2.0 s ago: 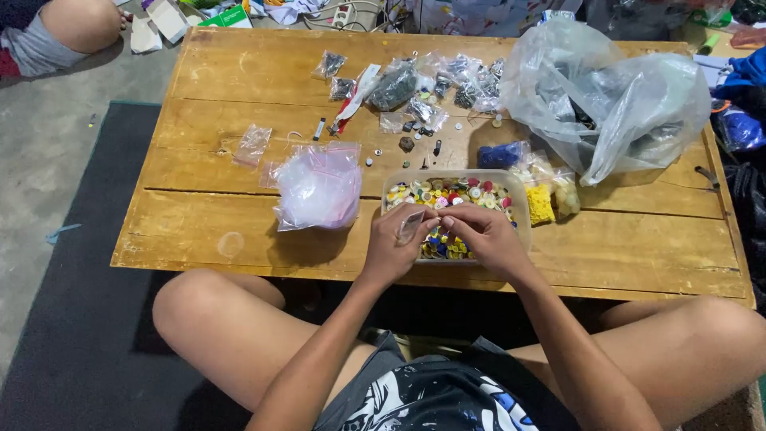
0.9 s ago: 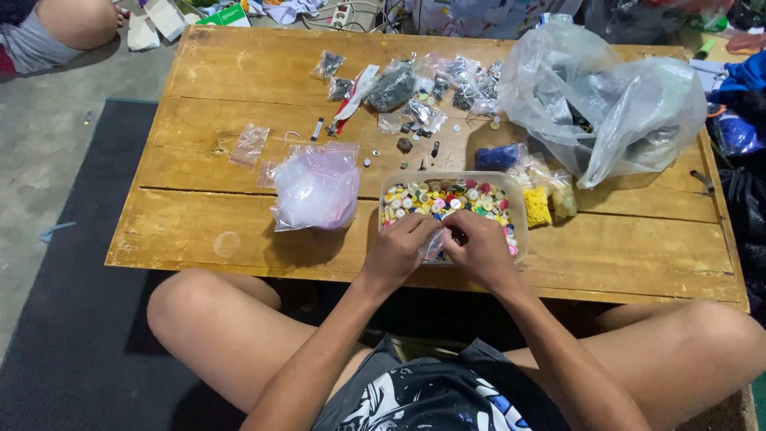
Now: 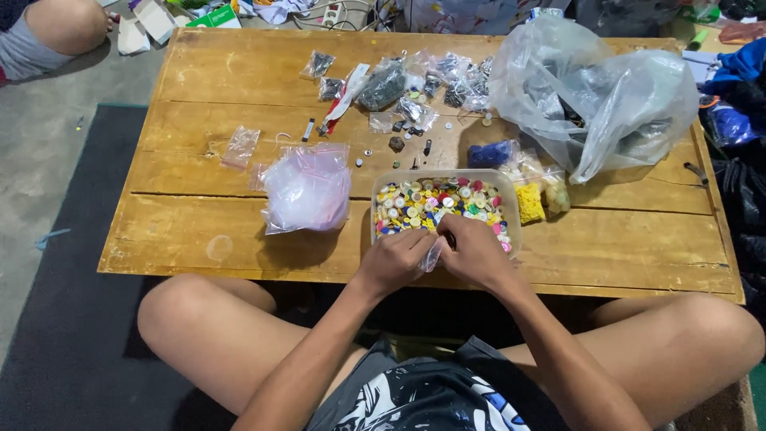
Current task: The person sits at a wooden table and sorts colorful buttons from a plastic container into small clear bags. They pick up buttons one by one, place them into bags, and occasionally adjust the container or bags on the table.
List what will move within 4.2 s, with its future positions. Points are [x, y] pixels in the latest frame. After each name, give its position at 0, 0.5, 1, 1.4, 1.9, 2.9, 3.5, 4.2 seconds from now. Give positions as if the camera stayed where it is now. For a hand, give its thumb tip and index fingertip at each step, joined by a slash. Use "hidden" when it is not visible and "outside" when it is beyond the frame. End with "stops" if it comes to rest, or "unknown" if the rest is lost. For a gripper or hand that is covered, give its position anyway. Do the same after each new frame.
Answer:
small clear zip bag: [432, 254] [438, 261] [420, 242] [418, 241] [421, 244] [400, 227] [402, 226] [409, 229]
left hand: [431, 247]/[438, 239] [436, 247]/[441, 246] [432, 234]/[432, 234] [430, 233]/[430, 234] [432, 247]/[428, 233] [416, 225]/[419, 225] [418, 221]/[421, 221] [430, 225]/[424, 224]
right hand: [438, 239]/[434, 235] [444, 244]/[441, 241] [440, 234]/[435, 230] [437, 227]/[429, 220] [433, 229]/[428, 227] [444, 218]/[433, 212] [447, 204]/[434, 190] [444, 209]/[441, 200]

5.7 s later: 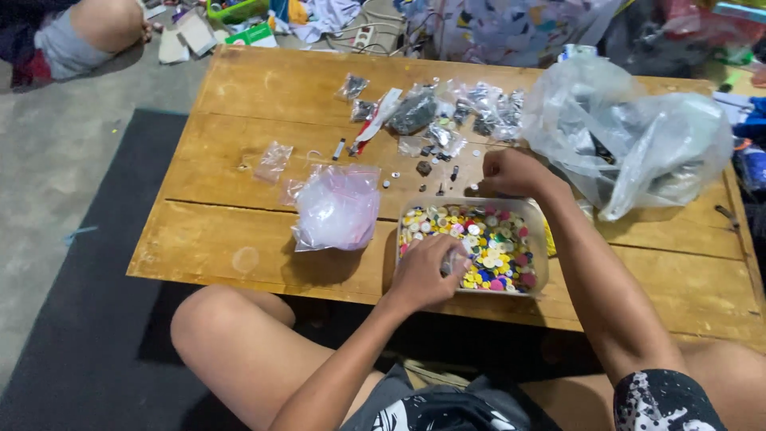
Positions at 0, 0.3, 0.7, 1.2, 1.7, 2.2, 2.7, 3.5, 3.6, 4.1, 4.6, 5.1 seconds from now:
small clear zip bag: [451, 262] [446, 258] [444, 261] [437, 247] [426, 241] [429, 238] [439, 246] [427, 238] [427, 238] [428, 238] [434, 241] [454, 258]
left hand: [466, 267]/[464, 256] [469, 262]/[463, 256] [472, 259]/[470, 258] [465, 255]/[449, 223] [450, 240]/[441, 226] [448, 235]/[443, 221] [460, 246]/[449, 232] [445, 233]/[438, 225] [445, 232]/[439, 225] [446, 232]/[439, 223] [453, 238]/[445, 230] [459, 272]/[463, 246]
right hand: [482, 190]/[488, 181] [502, 236]/[500, 225] [513, 249]/[503, 246] [498, 270]/[491, 257] [485, 261]/[474, 248] [501, 235]/[495, 228] [495, 250]/[487, 239] [445, 270]/[440, 266] [451, 266]/[447, 258] [441, 269]/[438, 264] [492, 249]/[475, 237] [469, 255]/[461, 248]

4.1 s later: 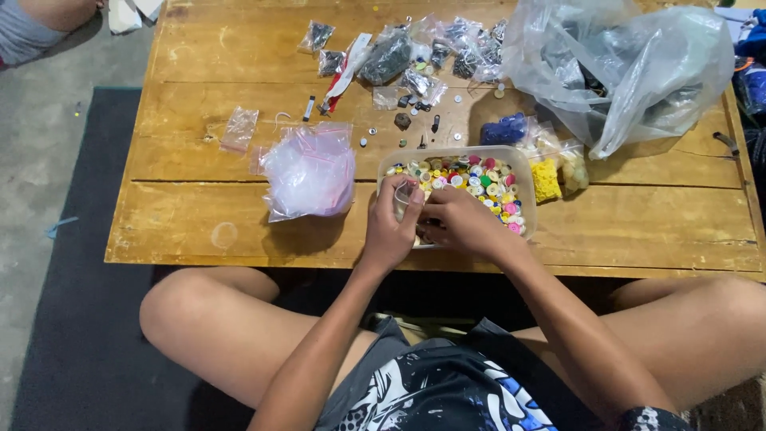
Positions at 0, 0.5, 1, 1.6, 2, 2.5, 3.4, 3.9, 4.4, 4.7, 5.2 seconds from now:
small clear zip bag: [403, 198] [410, 200] [435, 216] [420, 202] [422, 205] [423, 205] [402, 190] [411, 196] [416, 193] [413, 195] [417, 199]
left hand: [421, 189]/[415, 180] [429, 195]/[423, 187] [442, 230]/[444, 202] [433, 199]/[430, 179] [434, 202]/[433, 182] [440, 205]/[437, 183] [408, 182]/[417, 172] [428, 191]/[426, 174] [423, 196]/[429, 168] [422, 192]/[425, 179] [434, 197]/[429, 182]
right hand: [424, 229]/[421, 223] [474, 203]/[456, 192] [449, 212]/[441, 205] [459, 218]/[454, 208] [462, 212]/[454, 206] [477, 180]/[470, 166] [482, 191]/[469, 183] [462, 219]/[453, 202] [479, 203]/[467, 187] [466, 199]/[464, 187] [472, 196]/[465, 190]

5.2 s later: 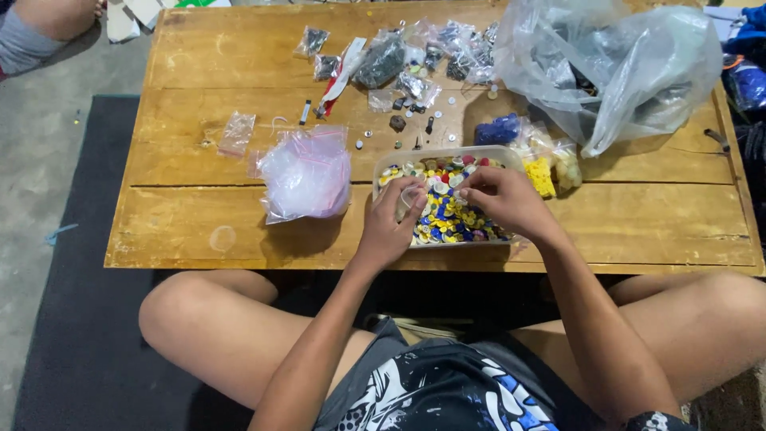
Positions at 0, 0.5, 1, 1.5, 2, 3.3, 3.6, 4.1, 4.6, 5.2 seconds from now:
small clear zip bag: [410, 199] [428, 210] [404, 201] [410, 208] [431, 214] [432, 218] [433, 222] [439, 216] stops
left hand: [427, 196]/[423, 182] [426, 225]/[439, 189] [424, 193]/[420, 187] [431, 206]/[427, 198] [424, 227]/[442, 197] [432, 225]/[446, 203] [445, 234]/[453, 204] [447, 231]/[453, 205] [449, 235]/[457, 214] [451, 230]/[452, 212]
right hand: [465, 195]/[459, 189] [447, 203]/[433, 197] [441, 215]/[439, 208] [464, 214]/[461, 212] [458, 202]/[449, 194] [458, 209]/[442, 202] [459, 217]/[444, 211] [461, 212]/[447, 201] [465, 216]/[453, 204] [461, 225]/[457, 219]

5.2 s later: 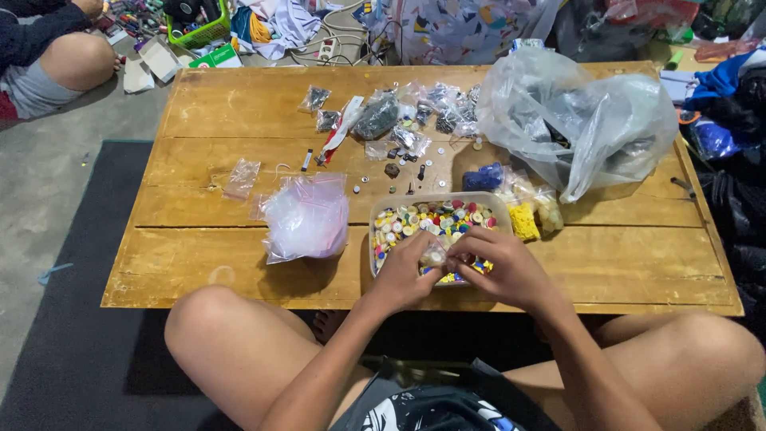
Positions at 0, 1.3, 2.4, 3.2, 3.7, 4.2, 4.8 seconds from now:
small clear zip bag: [434, 253] [432, 257] [430, 255] [383, 224] [387, 220] [416, 231] [408, 227]
left hand: [442, 269]/[442, 252] [449, 264]/[447, 251] [444, 278]/[446, 248] [408, 222]/[394, 197] [407, 224]/[398, 209] [430, 245]/[414, 220] [429, 236]/[414, 216]
right hand: [450, 264]/[446, 258] [457, 250]/[451, 248] [451, 244]/[439, 234] [461, 210]/[451, 201] [427, 225]/[428, 217] [425, 220]/[425, 212] [440, 239]/[430, 228]

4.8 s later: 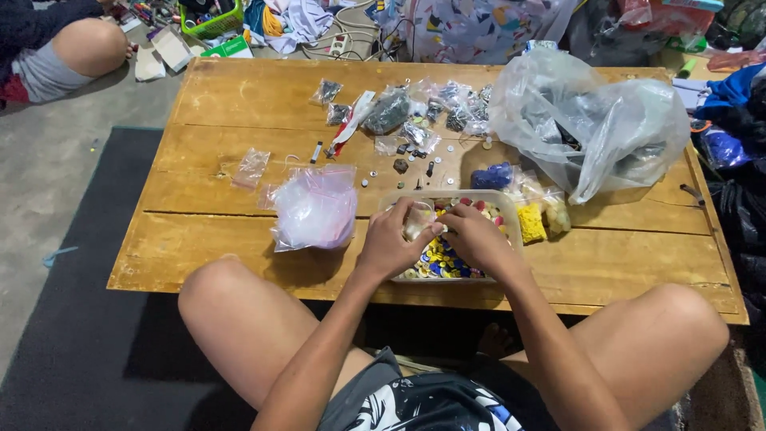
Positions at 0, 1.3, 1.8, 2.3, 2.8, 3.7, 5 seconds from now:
small clear zip bag: [418, 220] [401, 210] [397, 213] [418, 225] [401, 212] [392, 210] [406, 218]
left hand: [439, 230]/[424, 210] [421, 217]/[408, 200] [418, 221]/[406, 205] [430, 239]/[424, 213] [417, 217]/[407, 201] [409, 212]/[398, 200] [422, 224]/[411, 208]
right hand: [448, 235]/[439, 223] [419, 251]/[412, 245] [426, 255]/[418, 251] [438, 226]/[427, 212] [423, 233]/[412, 221] [392, 249]/[401, 245] [462, 238]/[454, 227]

